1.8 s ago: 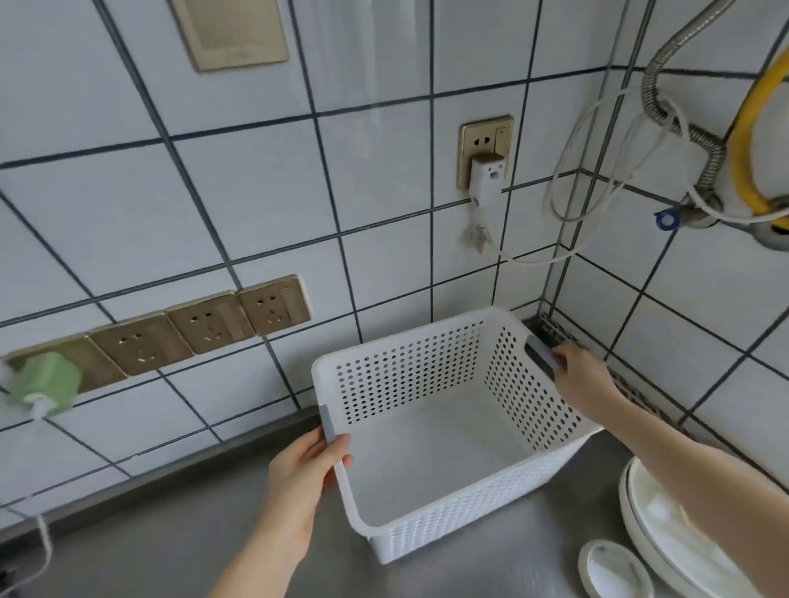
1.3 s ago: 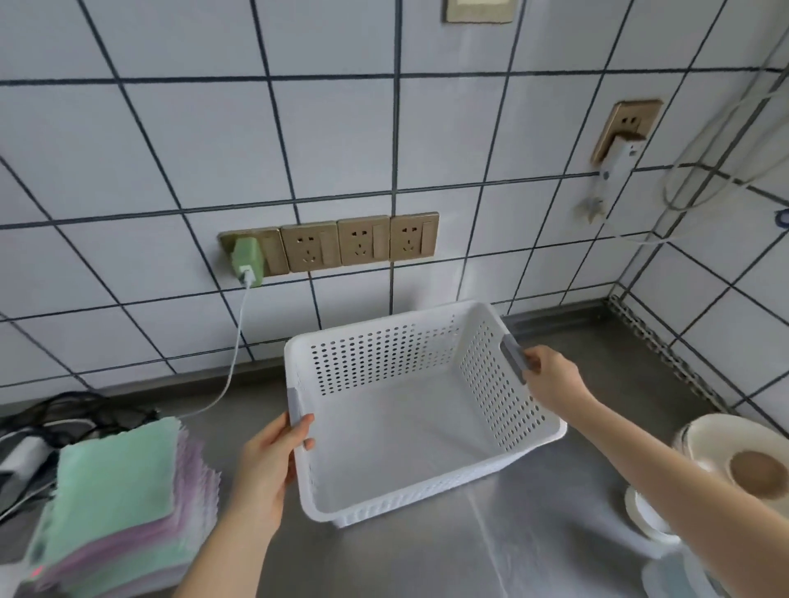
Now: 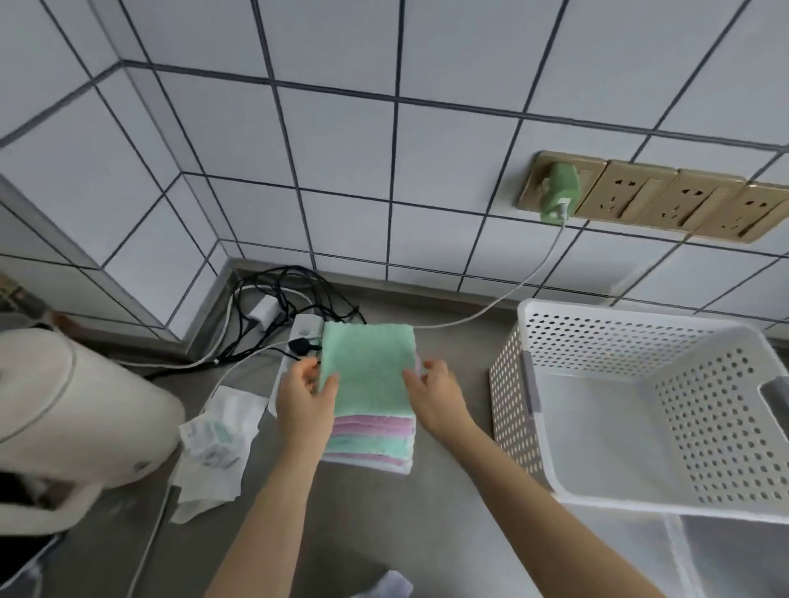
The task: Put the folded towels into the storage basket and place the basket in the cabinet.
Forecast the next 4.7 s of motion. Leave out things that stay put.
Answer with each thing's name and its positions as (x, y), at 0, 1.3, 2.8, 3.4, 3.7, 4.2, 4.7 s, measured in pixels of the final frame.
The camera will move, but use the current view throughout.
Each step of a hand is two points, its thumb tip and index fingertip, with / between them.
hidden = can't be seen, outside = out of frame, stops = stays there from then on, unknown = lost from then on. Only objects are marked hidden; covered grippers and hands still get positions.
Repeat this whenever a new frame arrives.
white perforated storage basket: (647, 409) (647, 409) (647, 409) (647, 409) (647, 409) (657, 412) (636, 477)
stack of folded green and purple towels: (367, 392) (371, 407) (638, 397) (580, 387) (587, 385) (587, 385) (563, 453)
left hand: (333, 373)/(324, 362) (347, 392)/(352, 398) (613, 392)/(607, 400) (549, 383)/(555, 387) (581, 382)/(575, 353) (547, 399)/(526, 364) (512, 460)/(523, 486)
right hand: (407, 369)/(423, 365) (392, 411)/(381, 439) (679, 408)/(633, 421) (617, 405)/(580, 403) (653, 388)/(640, 369) outside outside/(773, 432)

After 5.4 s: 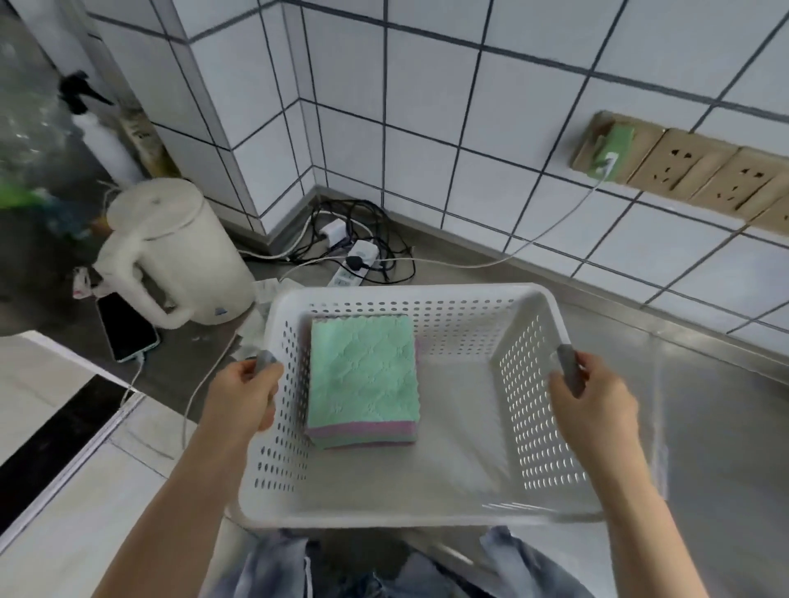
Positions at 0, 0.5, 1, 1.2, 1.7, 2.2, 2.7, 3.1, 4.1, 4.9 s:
white perforated storage basket: (419, 407) (247, 413) (158, 438) (78, 477) outside outside outside hidden hidden hidden
stack of folded green and purple towels: (362, 379) (187, 385) (74, 459) outside outside outside hidden hidden hidden hidden
left hand: (282, 365)/(277, 380) (66, 391)/(33, 406) outside outside outside outside unknown
right hand: (560, 374)/(563, 352) (361, 339)/(370, 328) (226, 313)/(237, 311) (134, 338)/(147, 335) outside outside unknown

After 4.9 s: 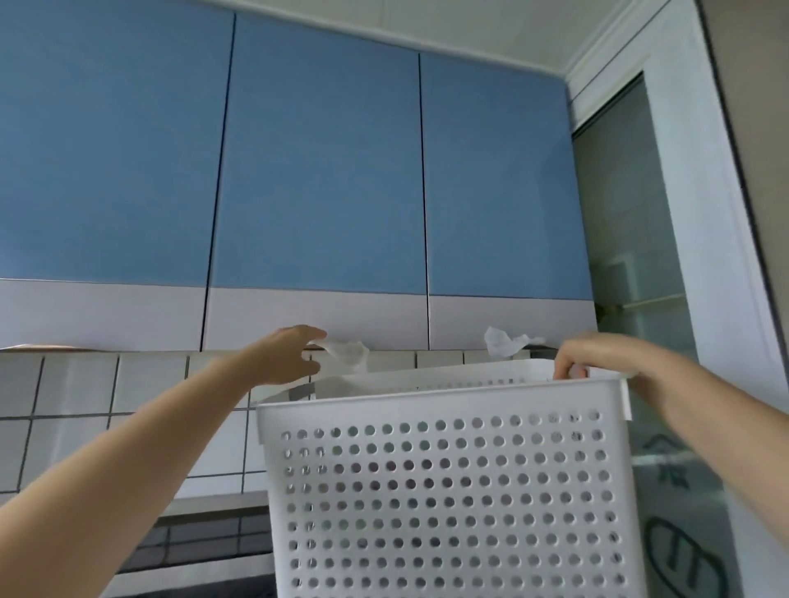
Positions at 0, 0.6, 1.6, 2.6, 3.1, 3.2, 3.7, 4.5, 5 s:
white perforated storage basket: (450, 487) (437, 514) (368, 511) (359, 327) (357, 267) (357, 281) (347, 302) (356, 253) (346, 256)
blue cabinet door: (320, 191) (313, 201) (103, 137) stops
left hand: (316, 363)/(321, 330) (313, 358)/(310, 333) (139, 383)/(158, 382) (334, 227)/(293, 221) (321, 159)/(283, 162) (318, 183)/(282, 185) (452, 294)/(372, 203) (420, 282)/(333, 228) (303, 284)/(296, 232)
right hand: (571, 384)/(573, 389) (547, 390)/(541, 392) (467, 375)/(469, 378) (516, 233)/(524, 230) (492, 185)/(495, 199) (482, 205)/(483, 217) (495, 210)/(489, 224) (458, 273)/(466, 294) (396, 275)/(410, 290)

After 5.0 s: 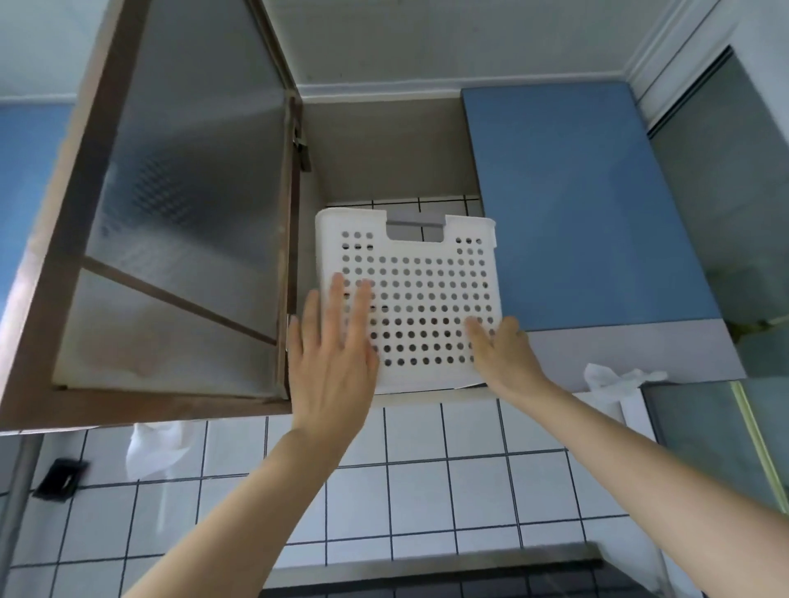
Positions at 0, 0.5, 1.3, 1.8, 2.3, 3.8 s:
white perforated storage basket: (413, 302) (373, 324) (370, 336) (368, 340) (368, 340) hidden
blue cabinet door: (173, 216) (173, 216) (173, 216) (173, 216) (204, 185) (390, 253)
left hand: (371, 338)/(359, 283) (383, 394)/(384, 350) (370, 414)/(369, 376) (192, 475)/(208, 490) (182, 427)/(189, 443) (421, 435)/(432, 415)
right hand: (470, 316)/(487, 331) (423, 351)/(437, 357) (424, 372)/(430, 362) (235, 366)/(232, 331) outside/(45, 318) (518, 419)/(499, 363)

